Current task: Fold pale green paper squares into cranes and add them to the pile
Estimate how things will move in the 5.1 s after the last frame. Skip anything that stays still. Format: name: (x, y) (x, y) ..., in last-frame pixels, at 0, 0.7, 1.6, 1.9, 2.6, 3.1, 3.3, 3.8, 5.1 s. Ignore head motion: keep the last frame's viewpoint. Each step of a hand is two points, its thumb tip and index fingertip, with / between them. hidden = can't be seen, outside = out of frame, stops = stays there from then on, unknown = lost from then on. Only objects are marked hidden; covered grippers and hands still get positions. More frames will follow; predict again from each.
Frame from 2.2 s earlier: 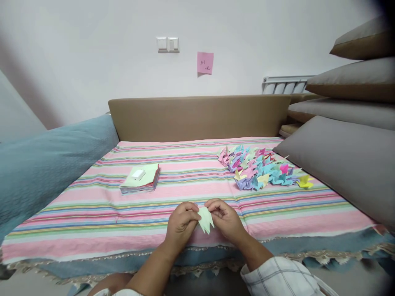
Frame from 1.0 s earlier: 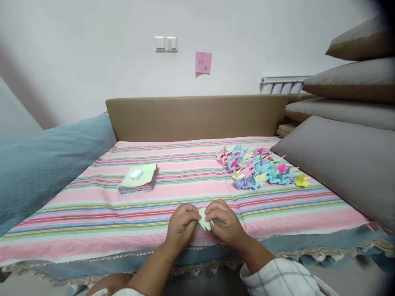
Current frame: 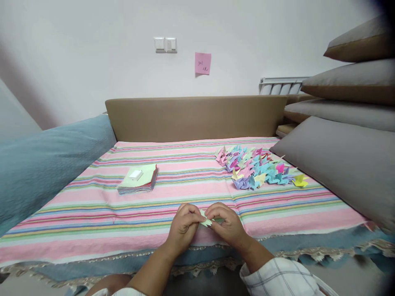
pale green paper crane: (206, 220) (203, 218) (200, 213) (201, 216) (200, 219) (197, 217) stops
left hand: (198, 219)/(207, 221) (200, 219)/(205, 215) (206, 217)/(206, 216) (207, 221)/(208, 218) (207, 218)/(205, 216) (202, 213)/(201, 212) stops
right hand: (208, 220)/(207, 221) (207, 221)/(208, 222) (208, 204)/(205, 210) (205, 209)/(202, 207) (207, 216)/(206, 217) (204, 216)/(201, 214) stops

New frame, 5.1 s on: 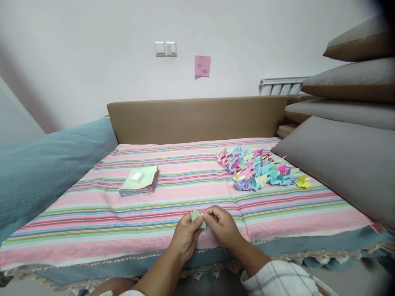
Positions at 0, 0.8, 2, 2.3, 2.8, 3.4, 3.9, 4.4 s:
pale green paper crane: (198, 219) (194, 219) (203, 211) (203, 216) stops
left hand: (204, 217)/(202, 215) (200, 213)/(198, 215) (201, 215)/(191, 216) (202, 218)/(196, 217) (205, 218)/(201, 216) (202, 213)/(201, 212) (202, 212)/(203, 213) (202, 210)/(205, 216)
right hand: (205, 215)/(204, 218) (198, 224)/(200, 224) (217, 202)/(207, 209) (207, 216)/(206, 215) (205, 216)/(202, 216) (207, 207)/(206, 207) (204, 209)/(203, 213) (204, 209)/(203, 217)

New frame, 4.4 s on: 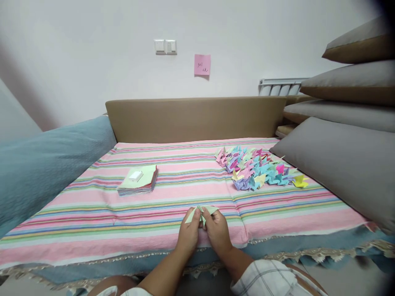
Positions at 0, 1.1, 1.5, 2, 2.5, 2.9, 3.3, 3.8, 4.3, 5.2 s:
pale green paper crane: (201, 214) (200, 212) (201, 212) (202, 209) (198, 203) (200, 205) (200, 205) (204, 201) (263, 173) (271, 184)
left hand: (201, 209)/(203, 215) (197, 205)/(205, 212) (196, 205)/(199, 207) (193, 204)/(194, 207) (189, 203)/(189, 207) (192, 205)/(194, 210) (192, 205)/(193, 208) (182, 201)/(190, 211) stops
right hand: (203, 208)/(202, 216) (206, 204)/(207, 213) (211, 201)/(210, 209) (213, 199)/(213, 203) unknown

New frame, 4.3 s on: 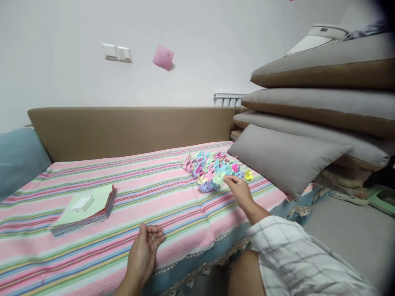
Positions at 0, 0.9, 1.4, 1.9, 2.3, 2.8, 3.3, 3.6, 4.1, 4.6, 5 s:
pale green paper crane: (219, 178) (229, 185) (226, 189) stops
pale green paper square: (86, 205) (86, 205) (86, 205) (86, 205) (86, 205) (88, 204) (89, 204) (84, 195) (101, 208) (147, 206) (164, 228)
left hand: (146, 221)/(155, 230) (147, 222)/(155, 230) (151, 224)/(157, 230) (83, 219)/(82, 218) (95, 223)/(93, 213) (91, 217)/(91, 215) (92, 208)/(89, 216) (81, 188)/(83, 196) (90, 203)/(88, 209) (143, 221)/(151, 214) (167, 247)/(173, 238)
right hand: (224, 179)/(222, 179) (235, 183)/(233, 185) (231, 179)/(228, 179) (184, 215)/(183, 215) (178, 221)/(176, 222) (178, 221)/(175, 222) (178, 221)/(175, 222) (177, 221)/(175, 222) (178, 221)/(175, 222) (182, 216)/(179, 206) (193, 235)/(184, 222)

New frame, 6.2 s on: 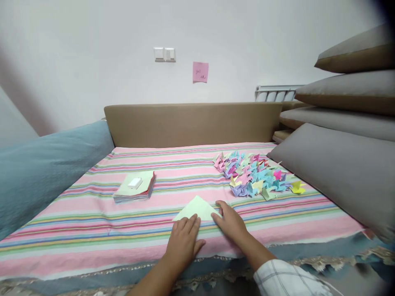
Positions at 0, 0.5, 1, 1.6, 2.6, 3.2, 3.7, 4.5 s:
pale green paper square: (197, 210) (202, 219) (201, 223) (197, 216) (193, 217) (199, 223) (196, 217) (196, 212)
left hand: (202, 241)/(202, 221) (198, 232)/(199, 220) (196, 233)/(197, 231) (193, 224)/(189, 229) (191, 214)/(186, 205) (195, 211)/(192, 211) (191, 209)/(190, 211) (201, 217)/(194, 208)
right hand: (215, 214)/(216, 204) (208, 233)/(210, 213) (212, 227)/(210, 223) (207, 217)/(213, 220) (201, 221)/(205, 222) (203, 220)/(204, 214) (207, 216)/(206, 212) (203, 217)/(205, 209)

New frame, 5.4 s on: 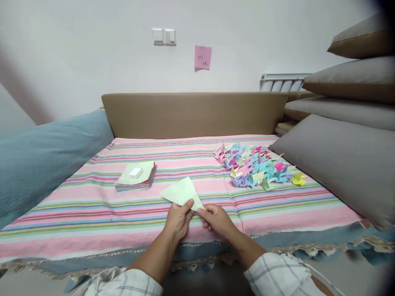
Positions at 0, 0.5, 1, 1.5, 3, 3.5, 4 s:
pale green paper square: (183, 193) (183, 194) (182, 194) (180, 193) (177, 190) (193, 199) (198, 204)
left hand: (194, 199)/(188, 193) (194, 200)/(188, 192) (194, 200)/(189, 195) (192, 199)/(188, 198) (189, 197)/(185, 197) (203, 209)/(198, 199) (210, 216)/(206, 202)
right hand: (198, 208)/(203, 218) (196, 208)/(199, 214) (197, 208)/(199, 213) (199, 205)/(200, 211) (200, 207)/(197, 214) (202, 204)/(202, 195) (209, 196)/(210, 202)

